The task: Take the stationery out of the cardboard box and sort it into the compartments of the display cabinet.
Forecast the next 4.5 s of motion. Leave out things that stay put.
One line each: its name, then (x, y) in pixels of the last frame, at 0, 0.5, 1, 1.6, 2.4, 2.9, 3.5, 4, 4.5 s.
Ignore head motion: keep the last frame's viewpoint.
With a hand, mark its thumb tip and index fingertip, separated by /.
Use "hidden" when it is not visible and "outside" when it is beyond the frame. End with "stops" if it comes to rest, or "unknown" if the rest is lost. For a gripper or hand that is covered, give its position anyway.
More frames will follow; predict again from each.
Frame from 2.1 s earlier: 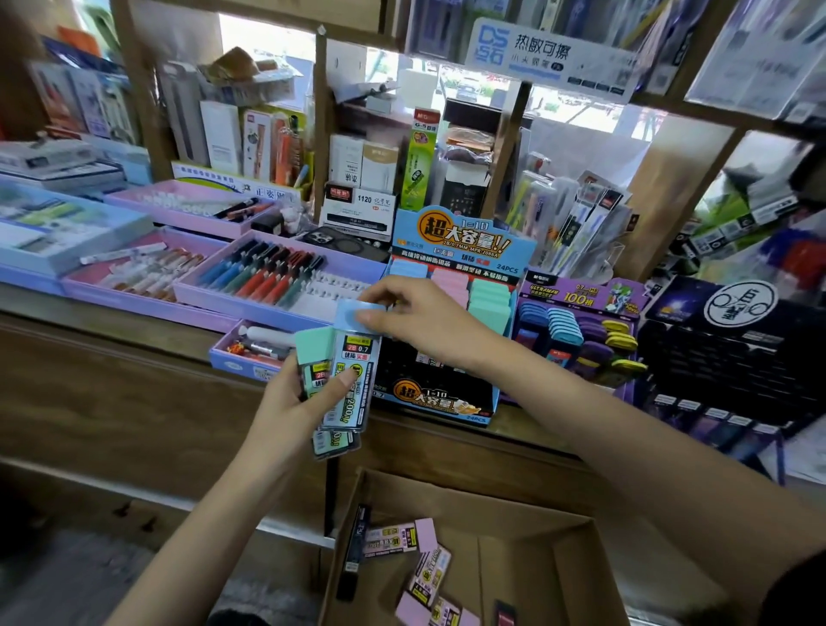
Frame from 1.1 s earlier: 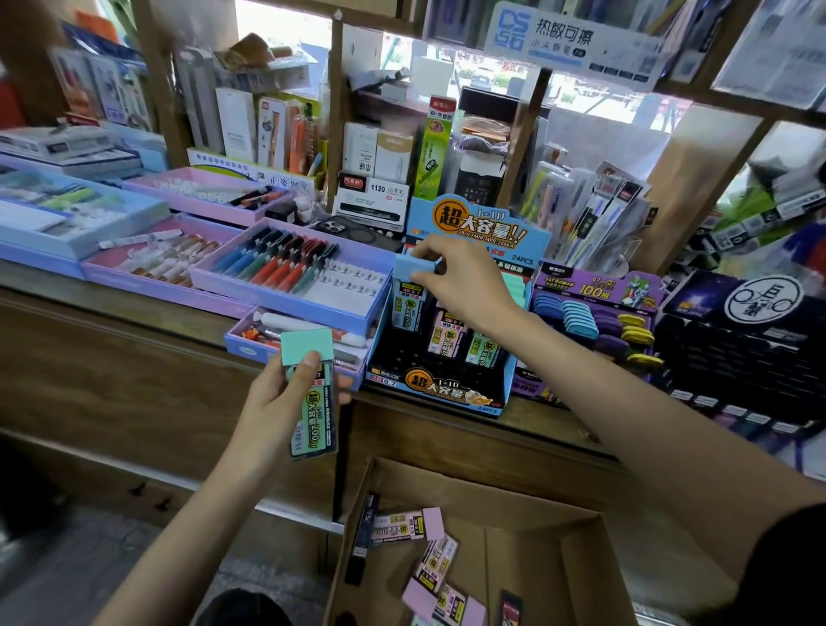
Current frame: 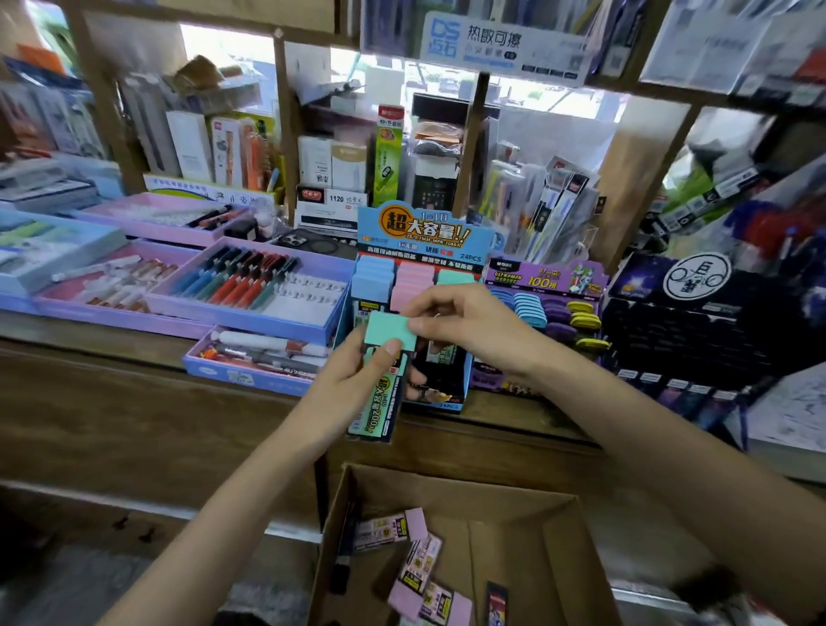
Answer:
mint-green pencil lead case: (381, 376) (449, 333) (443, 338) stops
light-blue pencil lead case: hidden hidden hidden hidden hidden outside (526, 583) (520, 512) (542, 489)
slim blue galaxy lead tube with black cap: hidden hidden hidden hidden outside outside (525, 555) (563, 510) (605, 462)
slim dark-red galaxy lead tube with black cap: hidden hidden hidden hidden hidden hidden (476, 537) (470, 514) (495, 514)
left hand: (398, 340)/(406, 336) (385, 321)/(382, 268) (376, 315)/(379, 268) (399, 498)/(407, 476) outside outside (530, 529)/(499, 509) (502, 486)/(504, 488) (527, 499)/(527, 482)
right hand: (406, 324)/(399, 320) (466, 300)/(463, 291) (461, 308)/(458, 299) (504, 412)/(496, 399) outside outside (518, 579)/(509, 558) (552, 524)/(541, 500) (591, 466)/(582, 450)

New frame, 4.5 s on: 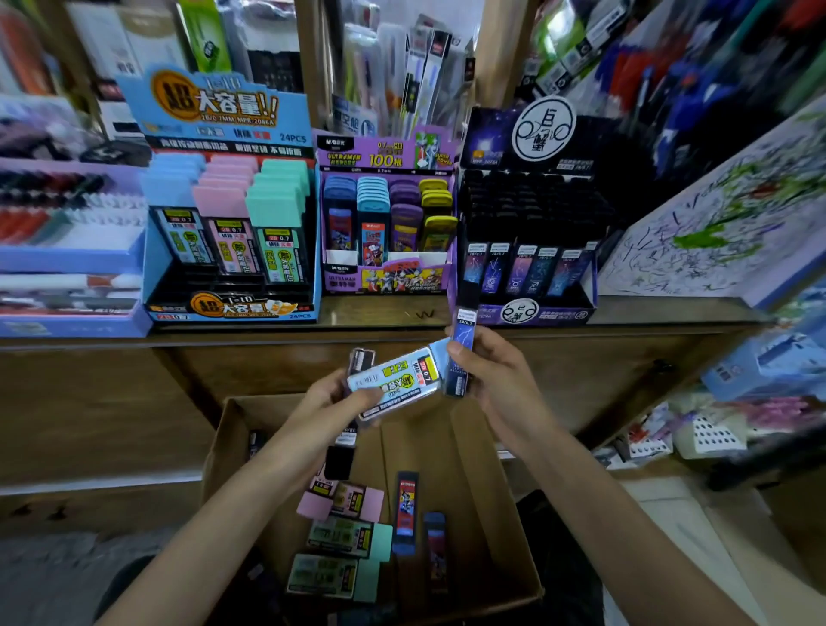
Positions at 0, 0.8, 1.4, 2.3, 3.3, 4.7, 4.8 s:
light-blue pencil lead case: (400, 379) (425, 370) (479, 338) (455, 317) (314, 192) (177, 237) (177, 237)
slim blue galaxy lead tube with black cap: (462, 341) (433, 329) (592, 262) (590, 270) hidden (585, 272) (585, 272)
slim dark-red galaxy lead tube with black cap: (350, 413) (406, 431) (450, 400) (444, 386) (206, 348) (177, 266) (213, 257)
left hand: (383, 392)/(382, 376) (460, 388)/(452, 365) (498, 324)/(504, 327) (476, 304)/(483, 303) (191, 280)/(239, 308) (90, 281)/(93, 278) (129, 280)/(128, 279)
right hand: (448, 347)/(441, 335) (427, 348)/(436, 301) (596, 237)/(598, 228) (592, 252)/(603, 244) (337, 144)/(339, 134) (186, 213)/(185, 218) (238, 226)/(227, 229)

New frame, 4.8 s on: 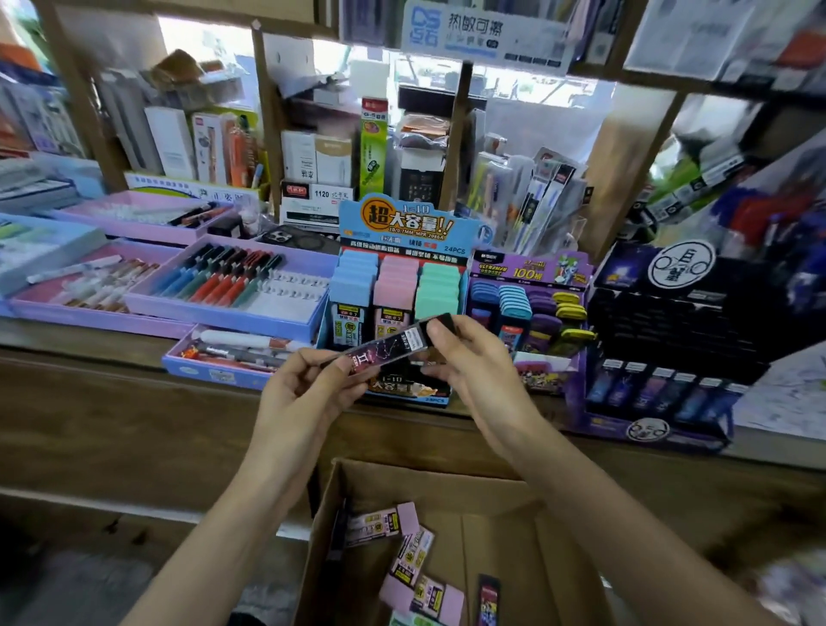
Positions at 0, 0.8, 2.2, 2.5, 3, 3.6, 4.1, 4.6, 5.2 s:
slim dark-red galaxy lead tube with black cap: (394, 345) (542, 325) (610, 387) stops
mint-green pencil lead case: outside outside outside outside outside outside (496, 560) (532, 459) (445, 418)
blue Ultraman lead tube: outside outside outside outside outside outside (538, 552) (524, 458) (523, 313)
left hand: (344, 361)/(343, 360) (421, 414)/(415, 380) (467, 544)/(467, 518) outside/(430, 617) outside outside (484, 544)/(478, 520) (532, 463)/(503, 413) (451, 395)/(448, 382)
right hand: (429, 326)/(415, 326) (556, 300)/(562, 292) (615, 487)/(610, 481) outside outside (507, 625)/(516, 609) (545, 518)/(539, 513) (548, 421)/(545, 426) (551, 280)/(560, 270)

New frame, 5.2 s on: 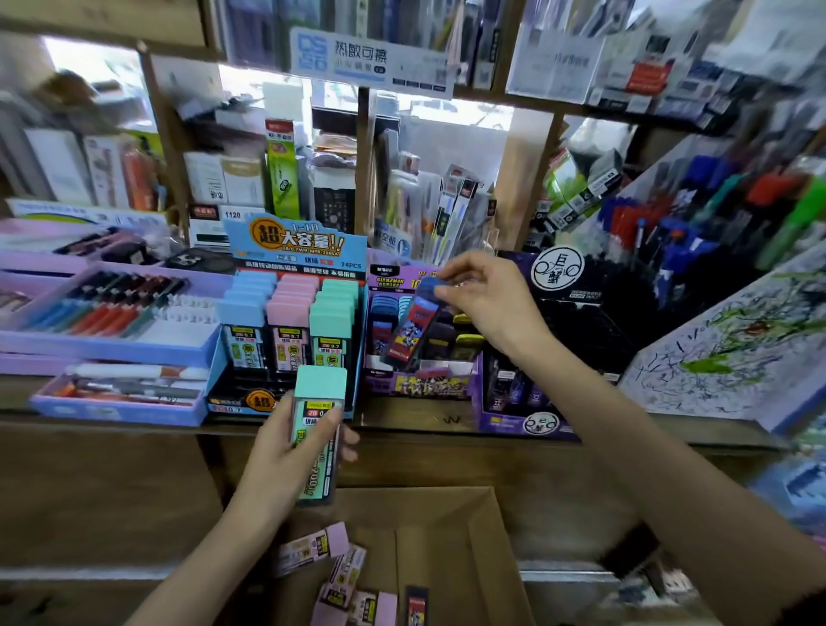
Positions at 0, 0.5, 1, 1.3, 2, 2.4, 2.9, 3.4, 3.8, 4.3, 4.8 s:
mint-green pencil lead case: (316, 434) (261, 445) (249, 393) (325, 334) (325, 356) stops
blue Ultraman lead tube: (416, 323) (379, 327) hidden hidden hidden (381, 336) stops
pink pencil lead case: (311, 549) (311, 549) (311, 549) (311, 549) (311, 549) (311, 549) (321, 546) (321, 554) (330, 524) (367, 491) (328, 452)
pink pencil lead case: (339, 585) (339, 585) (339, 585) (339, 585) (339, 585) (339, 585) (339, 585) (363, 559) (385, 569) (398, 483) (372, 432)
left hand: (339, 409)/(340, 397) (290, 420)/(296, 411) (274, 378)/(275, 359) (276, 401)/(273, 362) (280, 412)/(282, 381) (298, 480)/(301, 467) (315, 571)/(315, 525) (325, 574)/(314, 539) (342, 532)/(336, 515) (387, 521)/(386, 481) (352, 457)/(355, 427)
right hand: (433, 290)/(437, 280) (386, 311)/(387, 305) (257, 345)/(259, 338) (327, 301)/(330, 290) (333, 348)/(330, 319) (352, 416)/(347, 397) (349, 586)/(357, 601) (352, 582)/(365, 568) (391, 572)/(382, 544) (416, 476)/(423, 456) (394, 385)/(392, 393)

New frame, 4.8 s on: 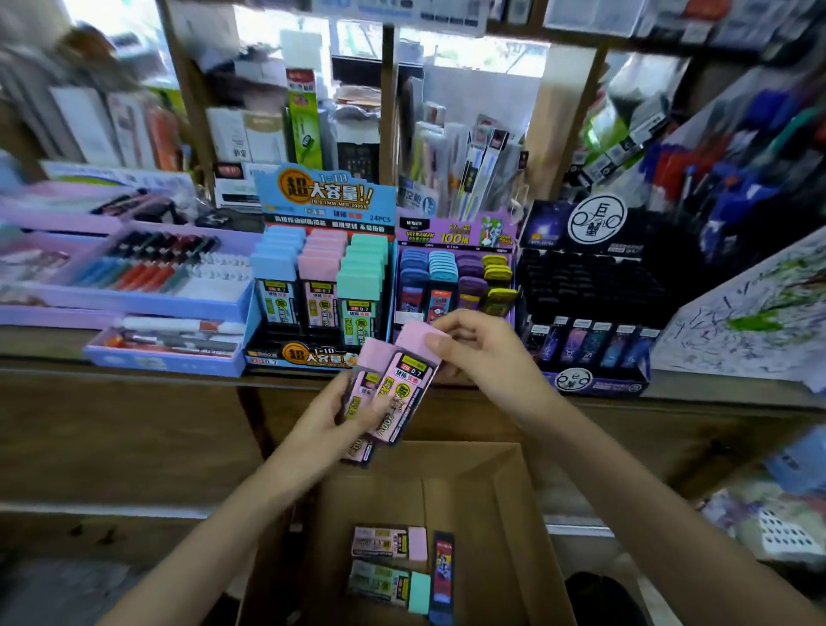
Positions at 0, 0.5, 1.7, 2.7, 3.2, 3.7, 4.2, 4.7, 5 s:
blue Ultraman lead tube: (441, 577) (441, 577) (441, 577) (441, 577) (441, 577) (441, 577) (440, 561) (469, 554) (469, 554)
pink pencil lead case: (364, 400) (203, 372) (273, 305) (318, 308) stops
pink pencil lead case: (407, 382) (300, 251) (308, 308) hidden hidden hidden hidden hidden hidden
pink pencil lead case: (390, 542) (390, 542) (390, 542) (390, 542) (390, 542) (390, 542) (393, 548) (398, 591) outside
left hand: (388, 404)/(389, 377) (201, 359)/(223, 347) (275, 288)/(286, 297) (287, 367)/(286, 334) (314, 419)/(317, 393) (378, 567)/(379, 529) (382, 563)/(380, 523) (390, 579)/(387, 577) (394, 617)/(388, 568)
right hand: (428, 337)/(426, 344) (316, 215)/(315, 219) (269, 263)/(263, 247) (319, 289)/(318, 247) (364, 330)/(361, 304) (437, 576)/(444, 565) (431, 582)/(459, 570) (467, 582)/(475, 557) (474, 574)/(470, 549)

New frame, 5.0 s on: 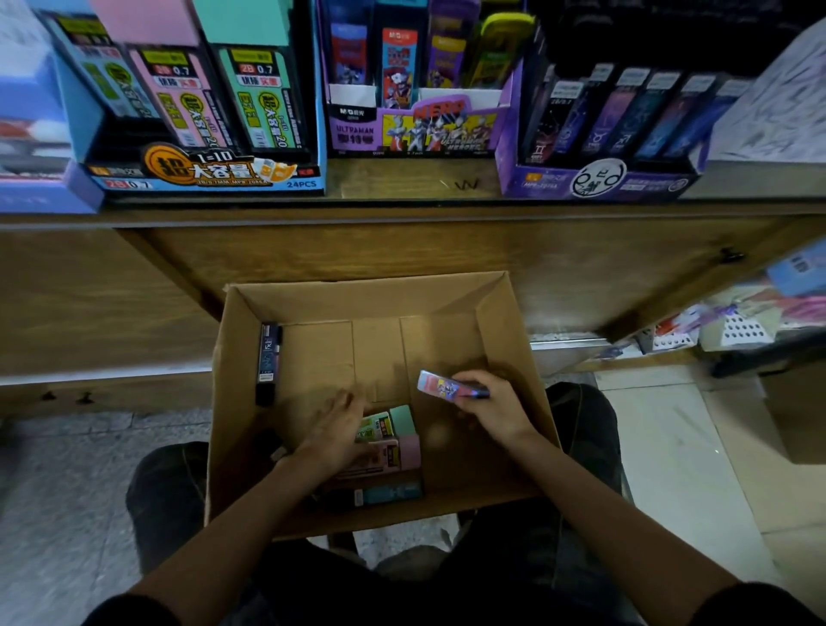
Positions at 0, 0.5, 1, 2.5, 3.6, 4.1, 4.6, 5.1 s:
mint-green pencil lead case: (378, 426) (359, 379) hidden hidden (91, 122) outside outside outside
blue Ultraman lead tube: (452, 388) (466, 366) (532, 259) outside outside stops
pink pencil lead case: (381, 457) (368, 392) (457, 278) (277, 174) (210, 166) outside (145, 79) (115, 63)
left hand: (380, 442)/(370, 402) (367, 388)/(361, 388) (444, 274)/(445, 271) (264, 180)/(271, 154) (174, 173)/(182, 144) outside (42, 221)/(49, 200) (63, 166)/(69, 139)
right hand: (456, 400)/(452, 379) (471, 360)/(479, 351) (537, 244)/(563, 212) outside (209, 66)/(206, 43) outside (128, 15)/outside outside

